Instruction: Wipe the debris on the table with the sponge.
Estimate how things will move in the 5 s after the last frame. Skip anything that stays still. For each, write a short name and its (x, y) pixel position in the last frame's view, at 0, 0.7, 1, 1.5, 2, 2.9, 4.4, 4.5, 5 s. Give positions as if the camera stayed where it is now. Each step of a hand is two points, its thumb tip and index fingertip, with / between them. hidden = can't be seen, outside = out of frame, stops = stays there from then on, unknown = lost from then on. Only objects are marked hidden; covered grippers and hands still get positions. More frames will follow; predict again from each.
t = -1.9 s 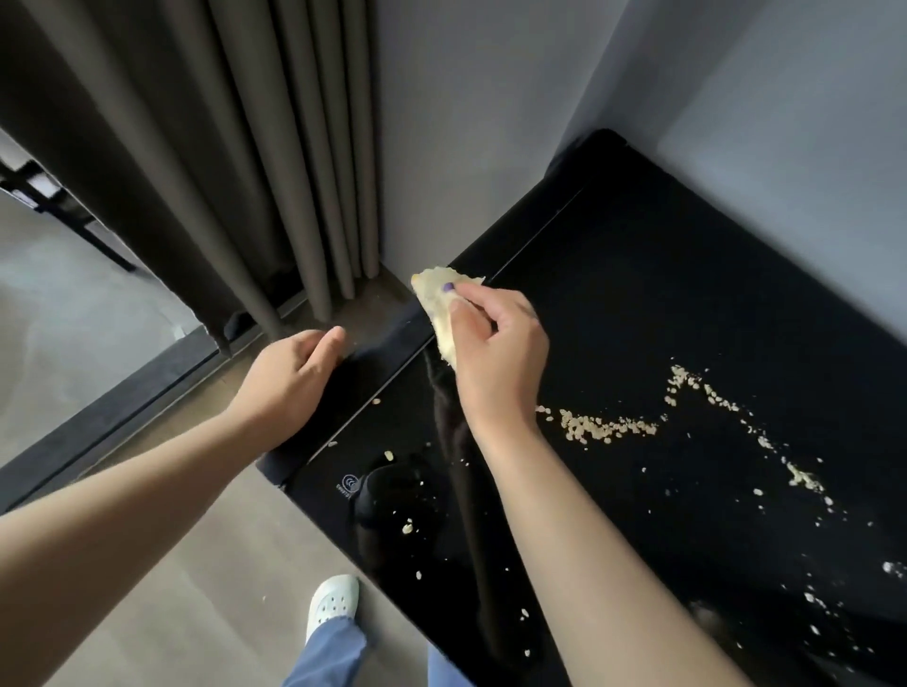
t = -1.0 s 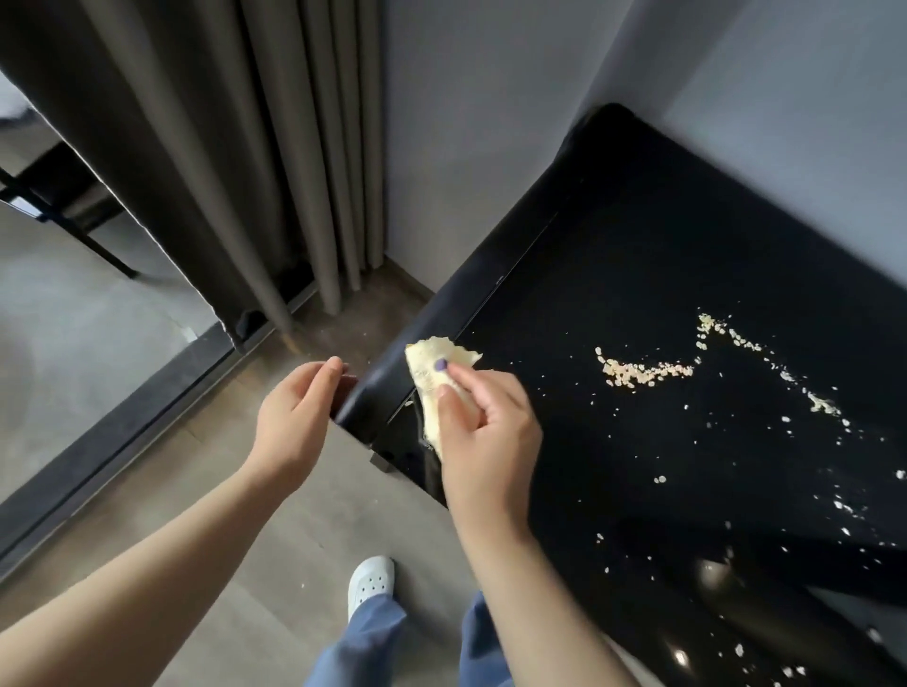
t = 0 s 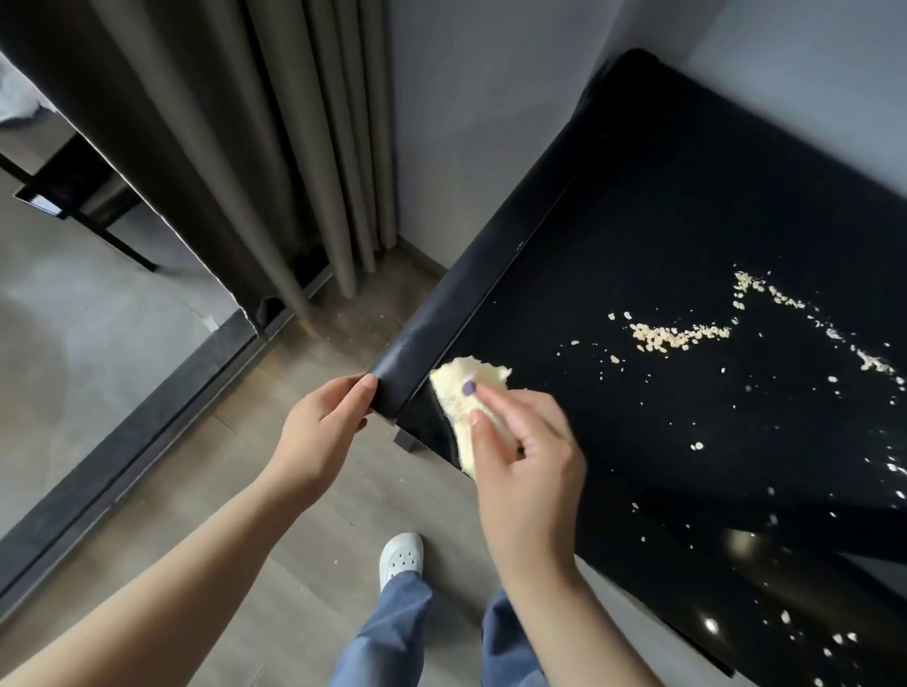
pale yellow sponge: (462, 399) (600, 393) (459, 422) (519, 436) (457, 404) (470, 440) (424, 424) (436, 431) (526, 373)
left hand: (371, 374)/(389, 388) (401, 351)/(401, 349) (393, 341)/(406, 352) (392, 344)/(402, 348) (370, 337)/(401, 351) (390, 360)/(400, 346) (389, 358)/(395, 346) (390, 357)/(395, 347) (393, 346)/(398, 341)
right hand: (480, 414)/(474, 380) (616, 410)/(609, 379) (464, 444)/(466, 410) (512, 458)/(522, 437) (462, 416)/(471, 388) (474, 448)/(482, 423) (418, 412)/(451, 420) (445, 414)/(476, 421) (533, 350)/(564, 350)

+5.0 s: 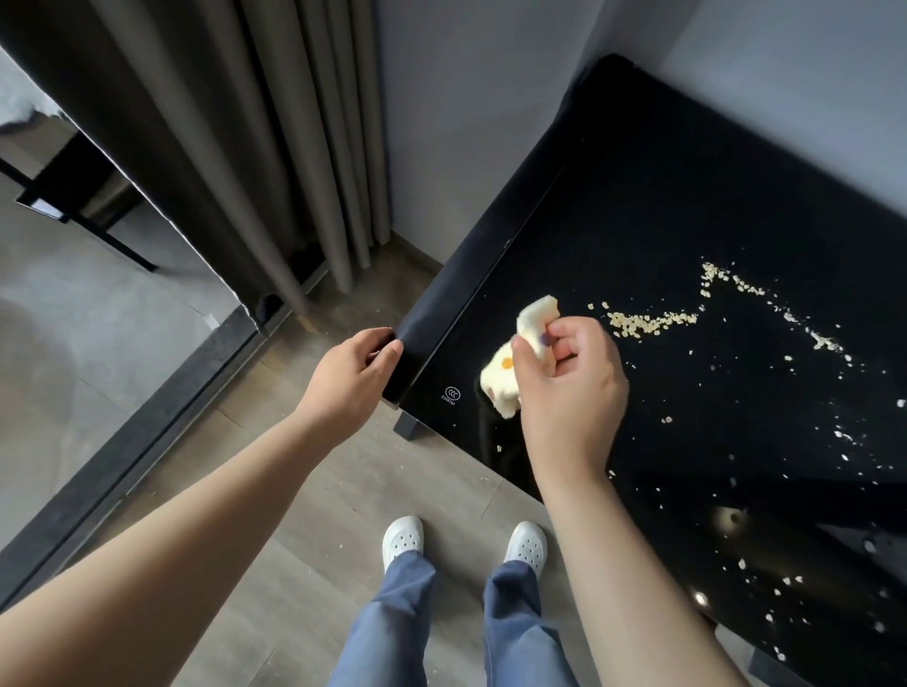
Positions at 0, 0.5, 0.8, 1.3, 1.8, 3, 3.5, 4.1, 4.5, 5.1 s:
pale yellow sponge: (513, 358) (464, 385) (467, 386) (489, 418) (455, 376) (555, 289) (638, 335) (614, 422) (577, 493) (627, 467)
scattered oat flakes: (670, 319) (670, 319) (670, 319) (670, 319) (670, 319) (670, 319) (709, 286) (680, 323) stops
left hand: (395, 338)/(399, 333) (394, 338)/(400, 328) (385, 334)/(396, 330) (377, 338)/(388, 344) (395, 345)/(394, 349) (420, 342)/(413, 326) (418, 348)/(404, 326) (457, 391)/(443, 331) (498, 444)/(493, 382) (486, 459)/(484, 404)
right hand: (519, 338)/(546, 337) (447, 402)/(471, 400) (456, 378)/(480, 360) (481, 406)/(506, 407) (448, 367)/(472, 363) (565, 275)/(581, 275) (649, 323)/(667, 328) (617, 409)/(637, 407) (579, 479)/(598, 481) (641, 461)/(659, 459)

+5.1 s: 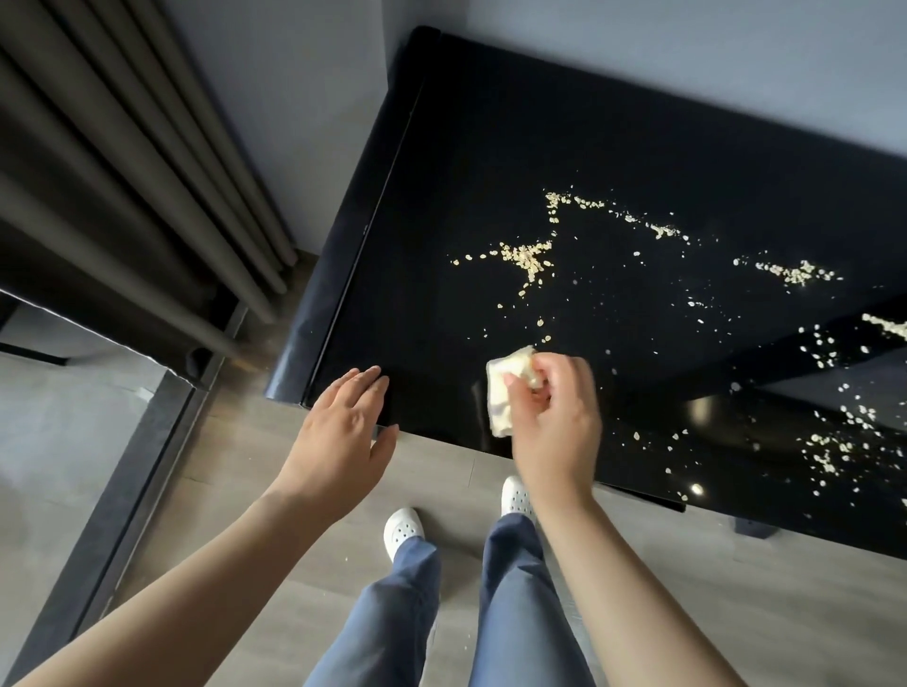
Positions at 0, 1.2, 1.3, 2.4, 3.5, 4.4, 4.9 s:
pale yellow sponge: (507, 388) (545, 336) (593, 338) (466, 274) (509, 228) (555, 210) (568, 202)
scattered oat flakes: (536, 255) (536, 255) (536, 255) (533, 233) (622, 280) (651, 261) (664, 250)
left hand: (392, 424)/(380, 377) (406, 352)/(400, 336) (424, 344)/(413, 326) (376, 273)/(375, 263) (428, 256)/(436, 227) (452, 257)/(458, 229) (465, 225)/(463, 218)
right hand: (517, 380)/(530, 372) (551, 322)/(565, 321) (599, 325)/(614, 324) (478, 264)/(490, 262) (520, 225)/(529, 217) (569, 206)/(577, 200) (585, 194)/(593, 187)

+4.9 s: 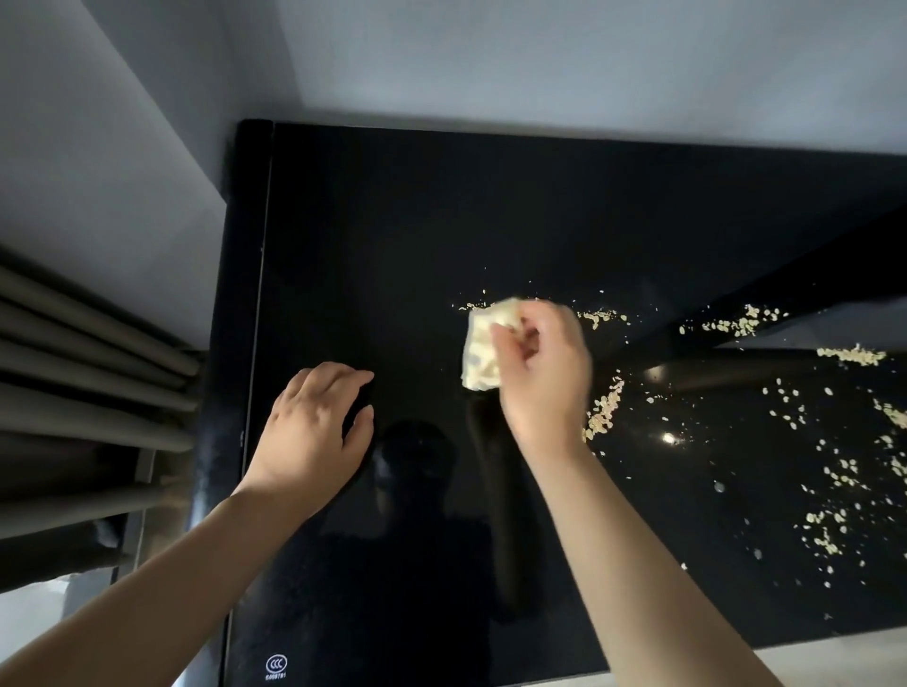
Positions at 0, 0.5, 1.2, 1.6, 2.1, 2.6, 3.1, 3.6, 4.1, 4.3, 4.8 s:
pale yellow sponge: (486, 343) (512, 306) (469, 259) (615, 356) (424, 368) (612, 434) (483, 419) (599, 498) (525, 473) (644, 488) (551, 538)
scattered oat flakes: (609, 397) (609, 397) (609, 397) (602, 412) (638, 379) (644, 384) (652, 419) (662, 424) (667, 443) (652, 420) (651, 439)
left hand: (367, 407)/(364, 380) (354, 388)/(352, 359) (386, 388)/(382, 351) (390, 394)/(382, 361) (339, 426)/(343, 382) (387, 483)/(399, 434) (357, 492)/(363, 445) (421, 500)/(434, 451) (384, 503)/(395, 452) (413, 517)/(429, 468) (463, 529)/(475, 468)
right hand: (503, 330)/(510, 318) (529, 296)/(536, 290) (486, 237)/(494, 236) (637, 341)/(647, 336) (439, 354)/(443, 346) (633, 427)/(640, 425) (502, 406)/(504, 396) (624, 487)/(626, 479) (546, 466)/(543, 458) (671, 483)/(671, 470) (568, 529)/(574, 507)

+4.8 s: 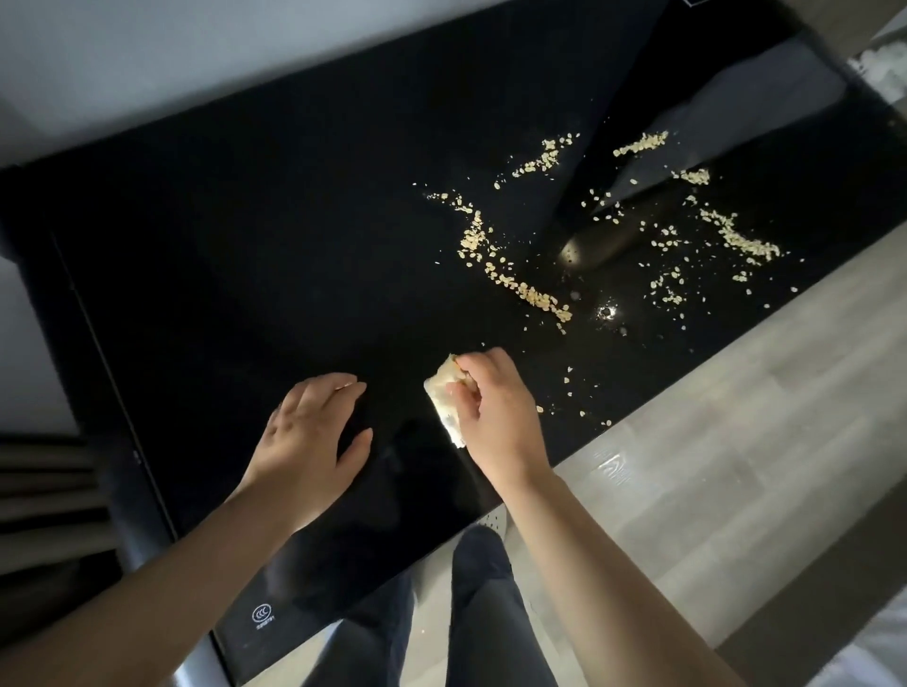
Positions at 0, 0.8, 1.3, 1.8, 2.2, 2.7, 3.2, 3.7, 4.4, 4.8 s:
pale yellow sponge: (448, 398) (488, 439) (615, 361) (606, 409) (602, 352) (621, 332) (498, 302) (502, 286) (549, 260) (537, 300)
scattered oat flakes: (510, 280) (510, 280) (510, 280) (510, 280) (510, 280) (510, 280) (608, 254) (635, 236) (649, 221) (629, 245)
left hand: (369, 426)/(361, 377) (415, 433)/(389, 377) (474, 421)/(438, 358) (465, 422)/(438, 365) (487, 416)/(437, 372) (459, 365)/(424, 329) (424, 307)/(392, 255) (424, 307)/(389, 266) stops
right hand: (458, 384)/(455, 365) (498, 428)/(490, 409) (626, 352)/(628, 336) (618, 399)/(618, 382) (612, 338)/(612, 323) (630, 319)/(633, 304) (511, 290)/(507, 273) (512, 276)/(511, 257) (560, 249)/(559, 234) (548, 286)/(548, 272)

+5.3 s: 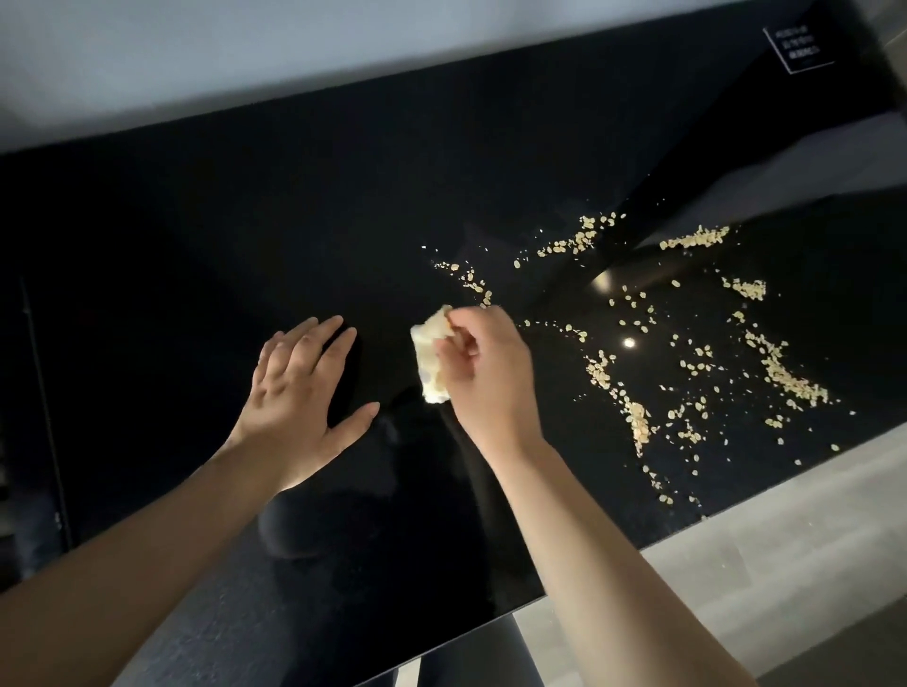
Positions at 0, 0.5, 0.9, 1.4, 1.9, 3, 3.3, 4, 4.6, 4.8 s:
pale yellow sponge: (434, 353) (522, 327) (424, 288) (511, 289) (394, 226) (504, 229) (626, 243) (540, 276) (521, 324) (539, 326)
scattered oat flakes: (645, 375) (655, 344) (648, 341) (667, 339) (677, 343) (677, 343) (723, 333) (709, 340) (709, 340) (708, 349)
left hand: (377, 402)/(347, 328) (383, 367)/(348, 301) (379, 368)/(349, 309) (378, 367)/(348, 312) (378, 367)/(350, 311) (437, 335)/(399, 283) (465, 338)/(425, 287) (458, 352)/(432, 278) (453, 357)/(432, 283) (453, 400)/(438, 321)
right hand: (447, 339)/(445, 321) (540, 316)/(541, 297) (437, 272)/(437, 257) (529, 277)/(533, 258) (405, 207)/(407, 189) (524, 210)/(525, 202) (649, 229)/(657, 218) (558, 263)/(557, 246) (538, 311)/(537, 294) (559, 312)/(557, 290)

